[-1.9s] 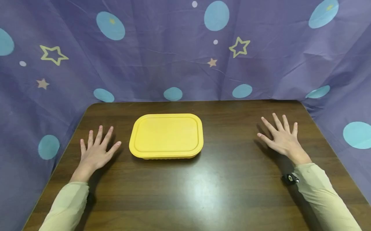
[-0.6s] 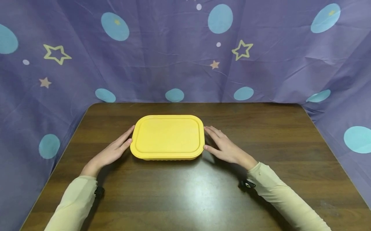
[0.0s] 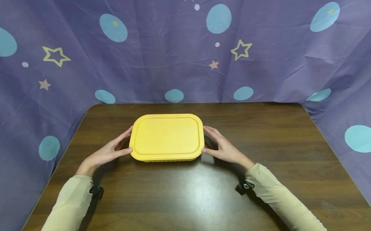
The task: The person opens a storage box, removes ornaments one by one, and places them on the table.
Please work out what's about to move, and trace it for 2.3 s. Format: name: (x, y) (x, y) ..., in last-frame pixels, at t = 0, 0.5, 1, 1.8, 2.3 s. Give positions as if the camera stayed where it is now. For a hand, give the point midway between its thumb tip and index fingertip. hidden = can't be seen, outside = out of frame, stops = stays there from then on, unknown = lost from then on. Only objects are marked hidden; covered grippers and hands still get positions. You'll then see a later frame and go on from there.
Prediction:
yellow plastic lid: (167, 136) (168, 135) (166, 134) (181, 122) (198, 121)
left hand: (128, 139) (127, 138) (125, 135) (141, 123) (159, 122)
right hand: (198, 139) (198, 135) (197, 135) (213, 123) (230, 119)

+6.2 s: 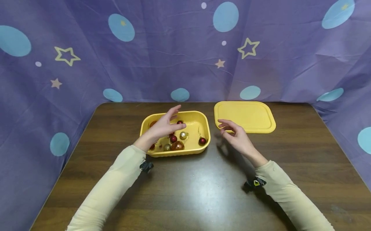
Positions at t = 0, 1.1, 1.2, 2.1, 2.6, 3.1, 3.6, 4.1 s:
large copper ball ornament: (178, 146) (178, 146) (178, 146) (168, 149) (166, 147) (171, 139) (192, 128) (210, 123)
left hand: (179, 115) (144, 135) (143, 134) (139, 136) stops
right hand: (216, 126) (179, 139) (177, 141) (164, 149) (162, 147) (166, 139) (187, 127) (204, 123)

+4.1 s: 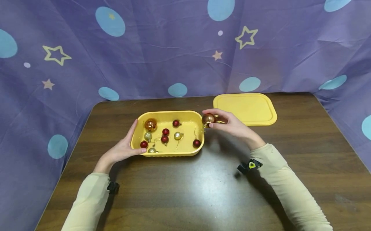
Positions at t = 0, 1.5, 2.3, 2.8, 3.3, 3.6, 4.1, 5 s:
large copper ball ornament: (209, 119) (209, 129) stops
small gold ball ornament: (178, 135) (178, 135) (178, 135) (178, 135) (178, 135) (178, 135) (178, 135) (183, 122)
right hand: (202, 119) (205, 130) (207, 122) (191, 127) (174, 133) (170, 132) (169, 134) (177, 121)

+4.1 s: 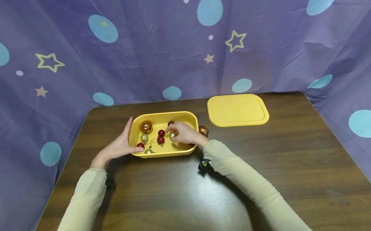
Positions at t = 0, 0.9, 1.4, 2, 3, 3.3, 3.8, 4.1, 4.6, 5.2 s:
small gold ball ornament: (173, 137) (177, 124) (201, 119) (215, 120) (220, 126) (215, 130) stops
left hand: (134, 133) (134, 131) (133, 131) (130, 122) stops
right hand: (164, 137) (171, 123) (196, 117) (209, 120) (214, 126) (210, 130) (207, 132) (207, 131) (209, 124) (187, 135)

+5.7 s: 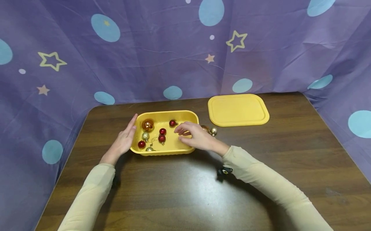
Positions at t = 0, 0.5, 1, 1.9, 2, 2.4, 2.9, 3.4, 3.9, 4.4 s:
small red ball ornament: (162, 139) (162, 139) (161, 138) (162, 142) (161, 141) (163, 138) (172, 133) (195, 123) (212, 123) (222, 128)
right hand: (173, 136) (164, 133) (157, 136) (156, 142) (156, 141) (158, 137) (167, 132) (188, 123) (206, 123) (217, 128)

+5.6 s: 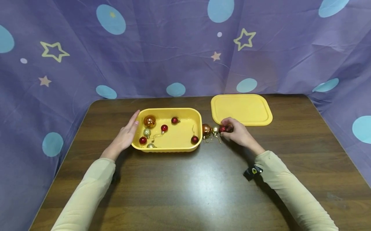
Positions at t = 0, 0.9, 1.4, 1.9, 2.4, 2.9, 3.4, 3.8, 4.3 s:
small red ball ornament: (195, 139) (195, 139) (195, 139) hidden hidden hidden hidden (182, 137) (191, 131)
right hand: (218, 129) (196, 131) (180, 138) (174, 138) (171, 136) (169, 140) (171, 146) (173, 142) (184, 132)

